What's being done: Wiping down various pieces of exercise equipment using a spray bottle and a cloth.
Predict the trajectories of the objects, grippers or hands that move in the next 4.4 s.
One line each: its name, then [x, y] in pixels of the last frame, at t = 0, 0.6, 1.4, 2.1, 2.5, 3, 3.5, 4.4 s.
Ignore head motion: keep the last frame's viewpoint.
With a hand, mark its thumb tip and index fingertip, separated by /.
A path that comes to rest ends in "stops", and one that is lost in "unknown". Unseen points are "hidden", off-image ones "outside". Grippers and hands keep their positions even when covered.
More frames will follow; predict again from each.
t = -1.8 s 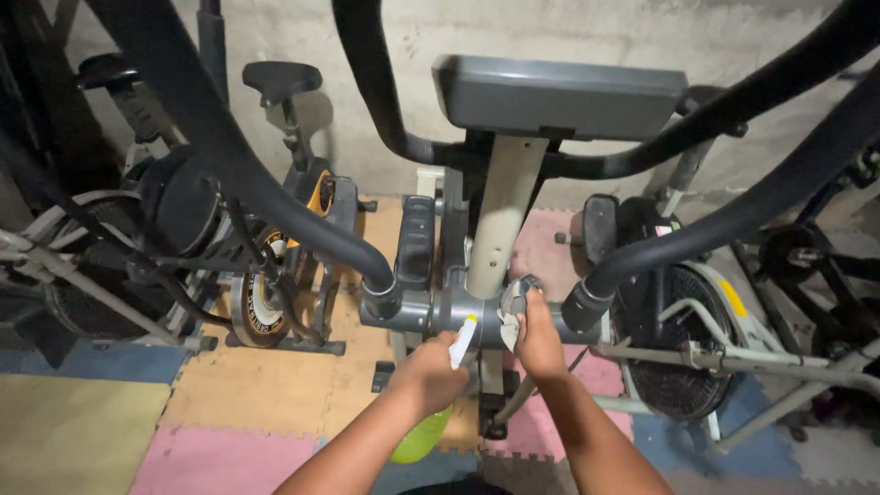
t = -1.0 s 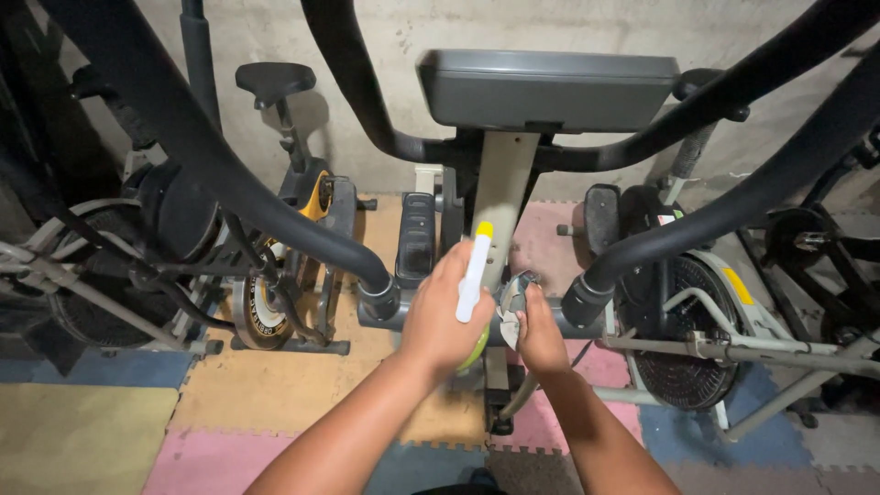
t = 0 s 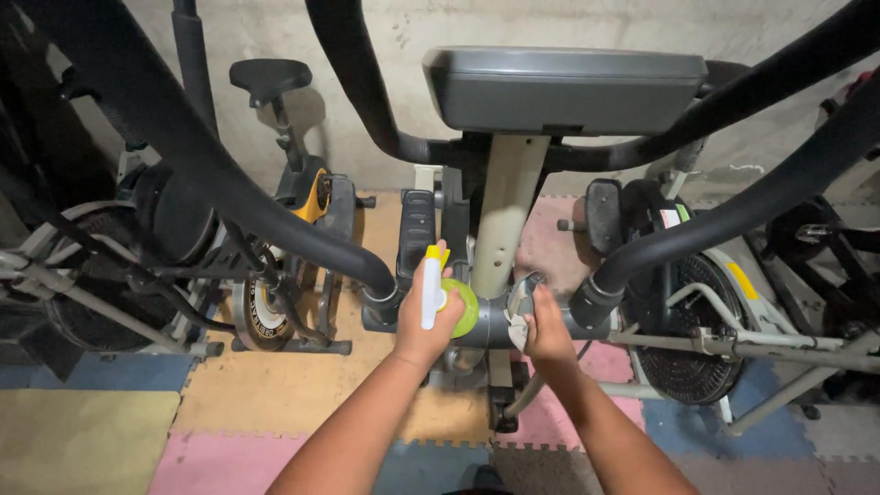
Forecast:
green spray bottle with white and yellow trigger head: [445, 300] [434, 300] [454, 300] [462, 298] [435, 302] [429, 299] [426, 298] [502, 295]
gray and beige cleaning cloth: [520, 308] [494, 205] [521, 301] [520, 304] [507, 314] [502, 314] [511, 315] [553, 322]
left hand: [459, 292]/[437, 243] [451, 291]/[427, 251] [466, 294]/[449, 248] [475, 290]/[462, 243] [448, 297]/[431, 254] [439, 294]/[422, 258] [440, 291]/[429, 266] [511, 289]/[501, 247]
right hand: [527, 315]/[535, 285] [481, 237]/[487, 206] [491, 325]/[513, 294] [500, 342]/[500, 302] [506, 351]/[488, 327] [460, 305]/[453, 286] [506, 359]/[508, 304] [554, 356]/[549, 308]

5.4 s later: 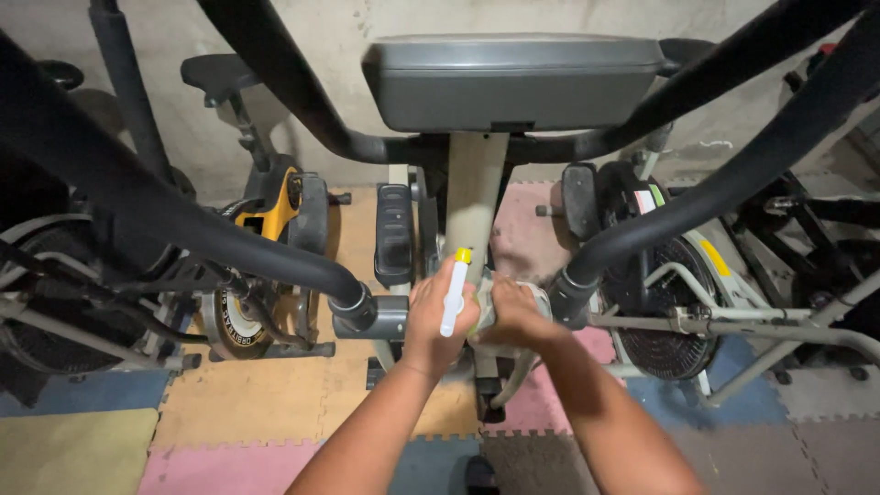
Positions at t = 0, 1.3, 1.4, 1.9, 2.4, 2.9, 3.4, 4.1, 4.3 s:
gray and beige cleaning cloth: [512, 305] [483, 246] [483, 235] [455, 177] [459, 183] [504, 265] [645, 175] [619, 209] [672, 176]
right hand: [475, 342]/[493, 279] [474, 266]/[477, 247] [477, 254]/[475, 245] [451, 221]/[438, 186] [457, 217]/[446, 184] [513, 280]/[516, 250] [608, 208]/[631, 174] [595, 229]/[625, 196] [630, 189]/[697, 171]

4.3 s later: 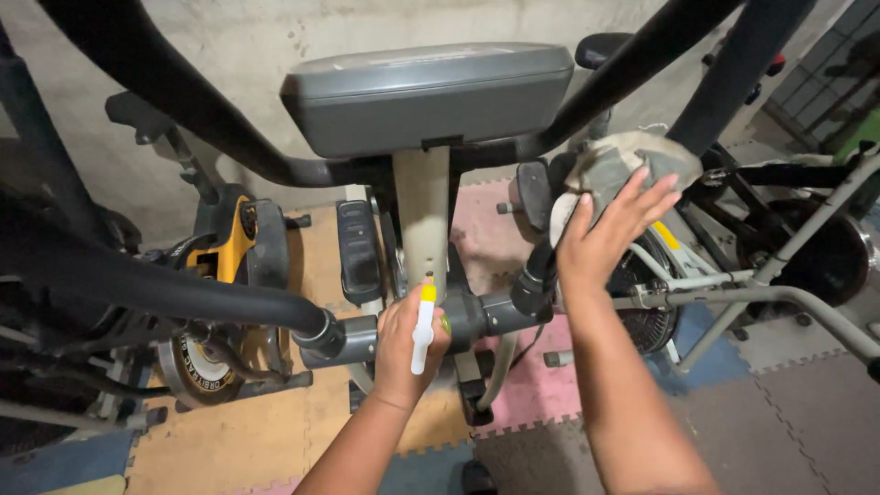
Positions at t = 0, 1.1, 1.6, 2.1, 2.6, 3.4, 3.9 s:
green spray bottle with white and yellow trigger head: [425, 333] [430, 333] [429, 334] [429, 351] [368, 410] outside [254, 494]
gray and beige cleaning cloth: [619, 175] [535, 313] [495, 319] [487, 306] [438, 343] [365, 346] [364, 374]
left hand: [439, 319]/[427, 280] [444, 318]/[430, 281] [443, 326]/[430, 285] [443, 336]/[429, 299] [382, 399]/[357, 366] [296, 480]/[265, 448] [265, 477]/[256, 463]
right hand: [583, 190]/[641, 168] [518, 315]/[561, 293] [487, 355]/[486, 315] [474, 326]/[467, 292] [426, 384]/[411, 351] [349, 395]/[350, 344] [370, 369]/[349, 343]

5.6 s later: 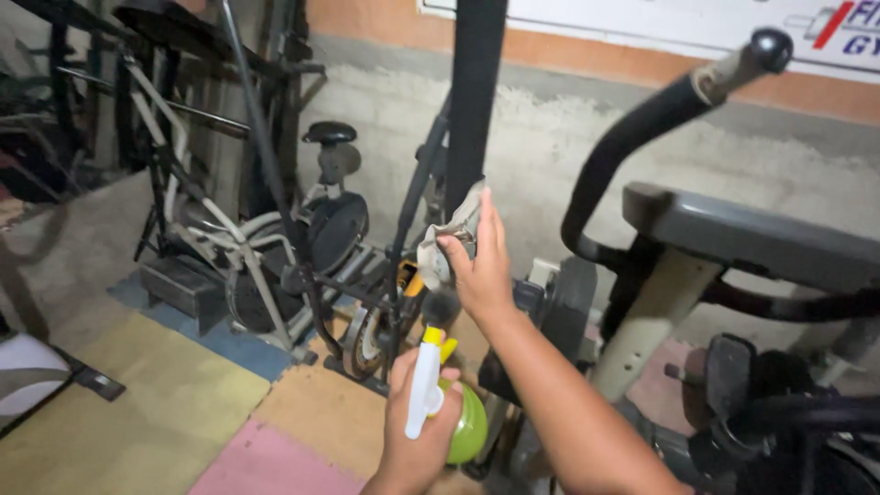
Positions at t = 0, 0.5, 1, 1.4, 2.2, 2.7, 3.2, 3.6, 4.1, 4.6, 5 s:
green spray bottle with white and yellow trigger head: [443, 404] [403, 397] [405, 389] [418, 373] [455, 333] [430, 284] [414, 267] [401, 268] [397, 270] [402, 286] [391, 242]
gray and beige cleaning cloth: [451, 241] [470, 286] [472, 280] [467, 276] [477, 268] [495, 263] [501, 209] [523, 199] [497, 283] [438, 275] [432, 222]
left hand: [453, 395]/[441, 349] [416, 393]/[411, 346] [418, 389]/[419, 344] [429, 374]/[433, 329] [465, 328]/[465, 290] [442, 281]/[456, 257] [426, 267]/[447, 241] [411, 270]/[434, 245] [398, 276]/[434, 258] [403, 281]/[412, 287] [407, 238]/[415, 247]
right hand: [444, 244]/[485, 199] [460, 302]/[485, 266] [463, 294]/[486, 263] [459, 293]/[480, 261] [471, 287]/[491, 253] [479, 277]/[505, 248] [492, 207]/[535, 188] [512, 193]/[564, 184] [490, 286]/[525, 263] [430, 280]/[461, 258] [354, 260]/[400, 230]

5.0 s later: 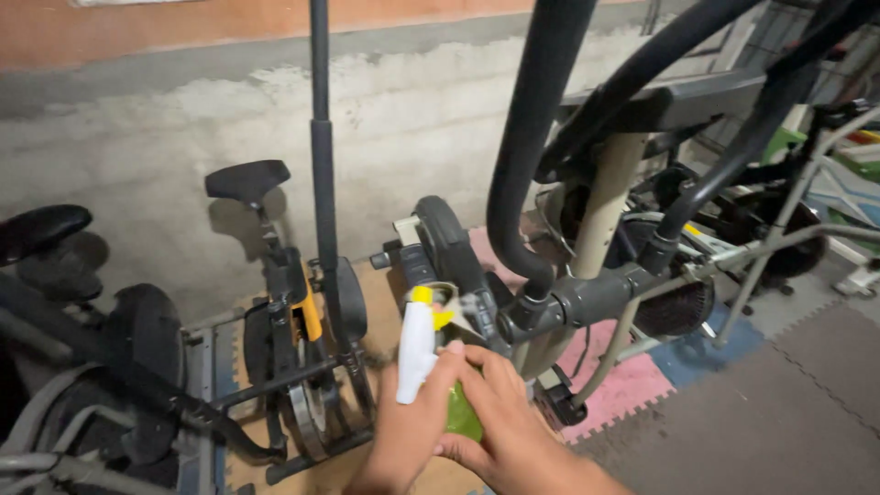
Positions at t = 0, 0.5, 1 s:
green spray bottle with white and yellow trigger head: [439, 378] [498, 378] [585, 386]
gray and beige cleaning cloth: [451, 313] [457, 330] [492, 353]
left hand: [452, 357]/[453, 355] [465, 405]/[457, 320] [463, 345]/[464, 302]
right hand: [431, 446]/[444, 358] [495, 393]/[493, 341] [567, 377]/[575, 361]

